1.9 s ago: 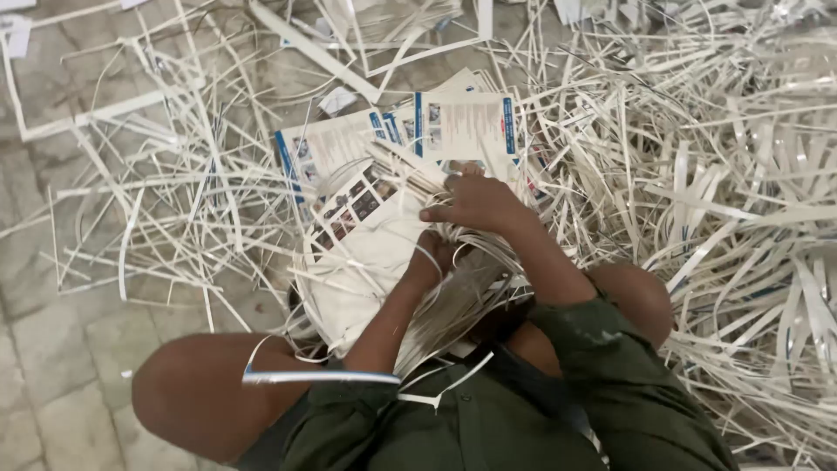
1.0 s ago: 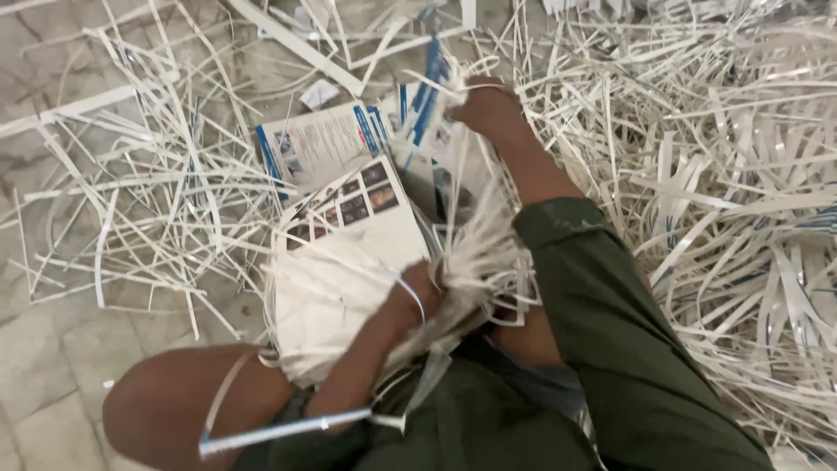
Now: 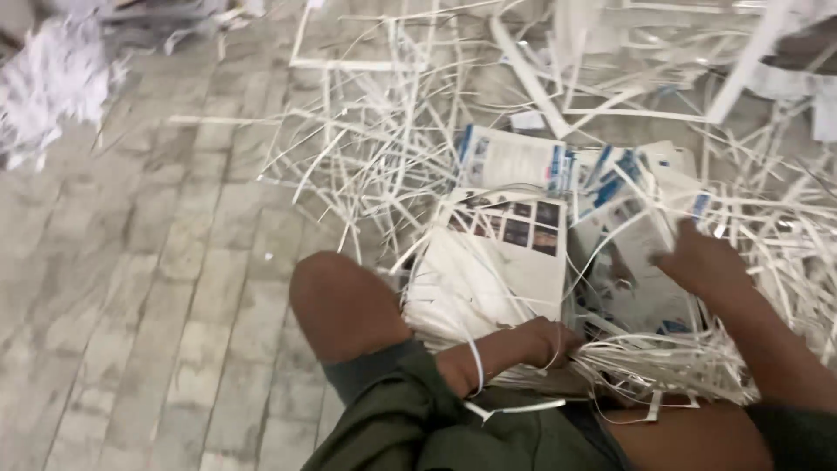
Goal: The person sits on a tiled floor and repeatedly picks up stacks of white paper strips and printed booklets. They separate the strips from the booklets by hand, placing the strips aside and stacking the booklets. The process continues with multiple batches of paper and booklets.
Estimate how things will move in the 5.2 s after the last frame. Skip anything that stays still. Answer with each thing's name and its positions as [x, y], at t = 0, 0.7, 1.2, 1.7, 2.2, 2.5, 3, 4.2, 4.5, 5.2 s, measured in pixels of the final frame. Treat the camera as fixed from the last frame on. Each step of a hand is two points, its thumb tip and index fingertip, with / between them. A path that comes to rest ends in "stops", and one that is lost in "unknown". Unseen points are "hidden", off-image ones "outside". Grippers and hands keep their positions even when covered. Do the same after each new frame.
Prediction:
stack of printed booklets: [641, 242] [618, 238] [664, 244] [693, 252] [681, 260] [673, 263] [662, 258] [648, 254] [663, 247] [680, 232]
bunch of white paper strips: [634, 360] [638, 364] [614, 365] [591, 369] [610, 376] [581, 387] [619, 391] stops
left hand: [560, 360]/[567, 350] [613, 375]/[614, 356] [556, 374]/[556, 369] [547, 367]/[549, 361] [566, 364]/[579, 323] [528, 386]/[549, 358] [586, 292]/[607, 241] [620, 246]/[629, 243] [607, 269]/[632, 266] [658, 351]/[664, 324]
right hand: [648, 261]/[682, 231] [611, 251]/[642, 238] [683, 214]/[687, 208] [745, 227]/[781, 205] [712, 244]/[737, 231] [681, 272]/[697, 262] [665, 283]/[669, 266] [639, 297]/[655, 276] [658, 295]/[667, 280] [664, 290]/[667, 271]

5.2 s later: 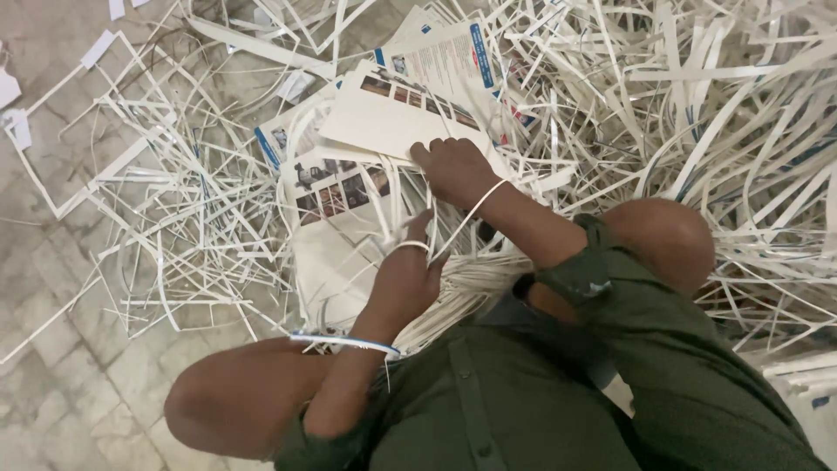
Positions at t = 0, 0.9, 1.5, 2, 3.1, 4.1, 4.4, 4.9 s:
stack of printed booklets: [399, 120] [403, 144] [400, 148] [406, 147] [428, 162] [409, 150] [397, 143] [371, 154]
left hand: [442, 239]/[434, 212] [339, 242]/[364, 241] [294, 295]/[276, 276] [353, 167]/[367, 110] [367, 161]/[357, 148] [377, 170]/[376, 133] [438, 164]/[451, 144] [360, 180]/[356, 158]
right hand: [431, 173]/[420, 157] [425, 194]/[428, 185] [436, 187]/[424, 169] [439, 186]/[430, 171] [513, 282]/[506, 270] [458, 184]/[463, 168] [473, 195]/[475, 168] [475, 198]/[490, 138]

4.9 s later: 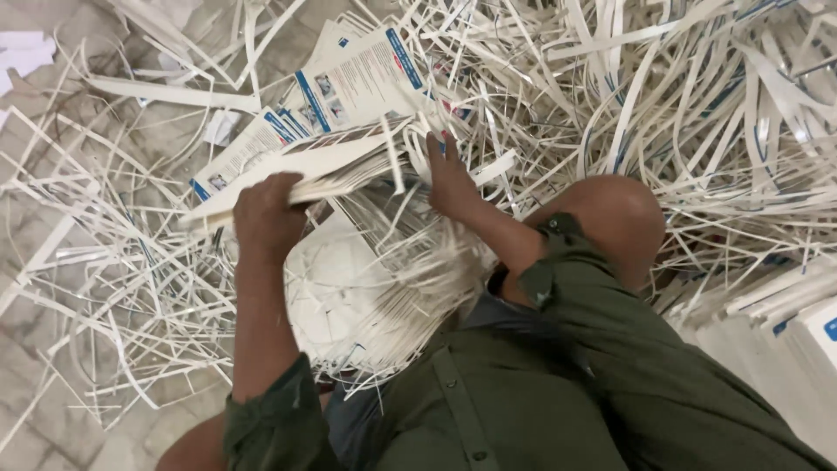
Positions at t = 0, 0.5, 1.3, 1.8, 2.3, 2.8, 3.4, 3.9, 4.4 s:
stack of printed booklets: [314, 170] [303, 189] [294, 200] [312, 216] [310, 218] [291, 268] [274, 280] [292, 285] [318, 232]
left hand: [309, 199]/[299, 178] [237, 260]/[236, 239] [281, 252]/[288, 229] [299, 300]/[271, 287] [292, 292]/[278, 270] [252, 324]/[224, 314] [254, 330]/[238, 322] [240, 354]/[190, 327] [292, 279]/[256, 256]
right hand: [430, 191]/[431, 130] [455, 216]/[449, 169] [364, 184]/[353, 174] [349, 230]/[336, 228] [363, 221]/[349, 216] [326, 244]/[320, 238] [324, 212]/[314, 206] [329, 223]/[317, 215] [356, 152]/[322, 131]

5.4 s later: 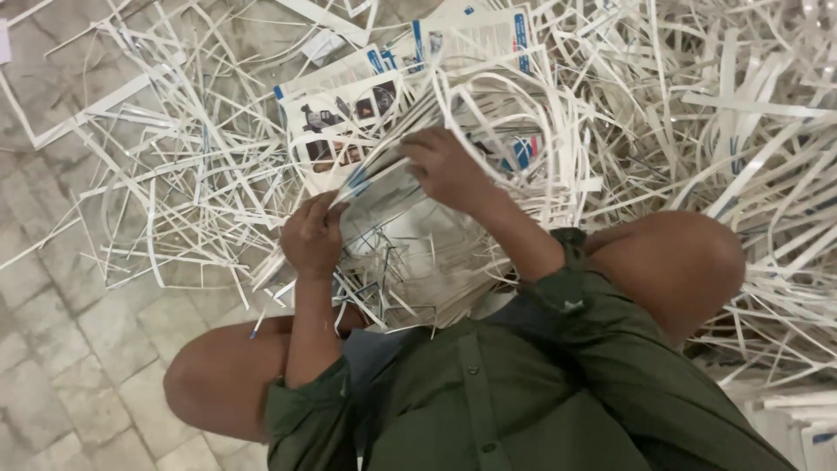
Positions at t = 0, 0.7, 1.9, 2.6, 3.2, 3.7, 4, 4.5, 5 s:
stack of printed booklets: [366, 190] [373, 197] [355, 196] [358, 188] [349, 200] [342, 194] [341, 191] [346, 202] [342, 203]
left hand: [342, 205]/[336, 193] [344, 202]/[346, 194] [344, 210]/[331, 187] [349, 202]/[340, 187] [335, 213]/[339, 191] [314, 198]/[314, 189] [309, 191]/[303, 184] [208, 199]/[198, 186] [213, 206]/[124, 181]
right hand: [409, 169]/[401, 148] [406, 175]/[418, 151] [380, 194]/[386, 189] [408, 219]/[401, 195] [380, 191]/[350, 159] [377, 210]/[370, 197] [389, 231]/[376, 225] [354, 198]/[336, 163] [348, 194]/[329, 161]

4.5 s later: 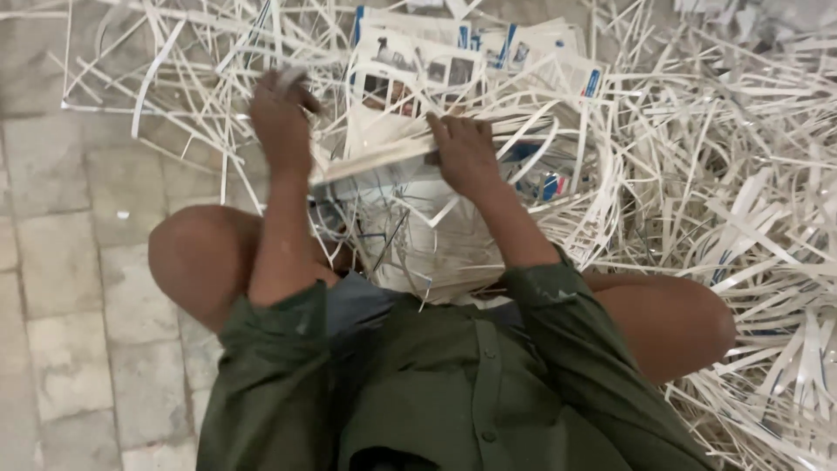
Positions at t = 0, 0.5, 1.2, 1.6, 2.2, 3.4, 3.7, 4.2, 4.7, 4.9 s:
stack of printed booklets: [418, 157] [418, 155] [412, 154] [418, 156] [419, 156] [442, 156] [447, 146] [437, 150] [419, 153] [379, 148]
left hand: [298, 84]/[291, 65] [317, 94]/[254, 18] [346, 144]/[334, 136] [309, 113]/[298, 108] [175, 89]/[128, 64] [350, 166]/[340, 144] [349, 162]/[336, 140] [417, 162]/[415, 123] [426, 157]/[424, 137] [402, 150]/[394, 127]
right hand: [427, 156]/[430, 115] [426, 150]/[428, 110] [427, 148]/[431, 115] [428, 146]/[440, 130] [428, 147]/[439, 134] [526, 153]/[533, 137] [533, 143]/[547, 126] [509, 144]/[526, 126] [504, 169]/[524, 127] [513, 167]/[504, 157]

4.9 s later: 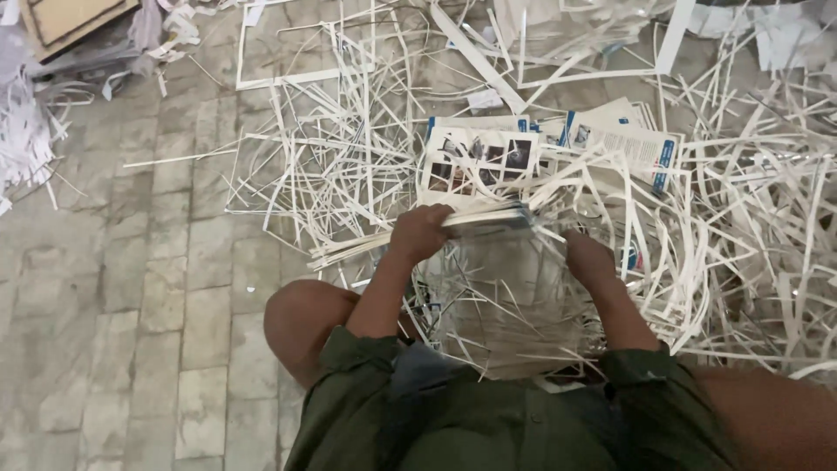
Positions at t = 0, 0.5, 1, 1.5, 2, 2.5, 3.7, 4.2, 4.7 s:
stack of printed booklets: [438, 233] [450, 222] [446, 246] [448, 262] [441, 251] [440, 256] [493, 255] [506, 268] [529, 276]
left hand: [458, 234]/[451, 215] [444, 229]/[430, 207] [383, 260]/[378, 241] [386, 264]/[389, 249] [398, 256]/[399, 237] [422, 248]/[417, 227] [484, 242]/[475, 197] [467, 250]/[463, 226] [485, 274]/[471, 251]
right hand: [574, 247]/[564, 237] [582, 268]/[591, 247] [526, 257]/[531, 205] [533, 252]/[519, 216] [519, 231]/[523, 231] [595, 186]/[624, 167] unknown

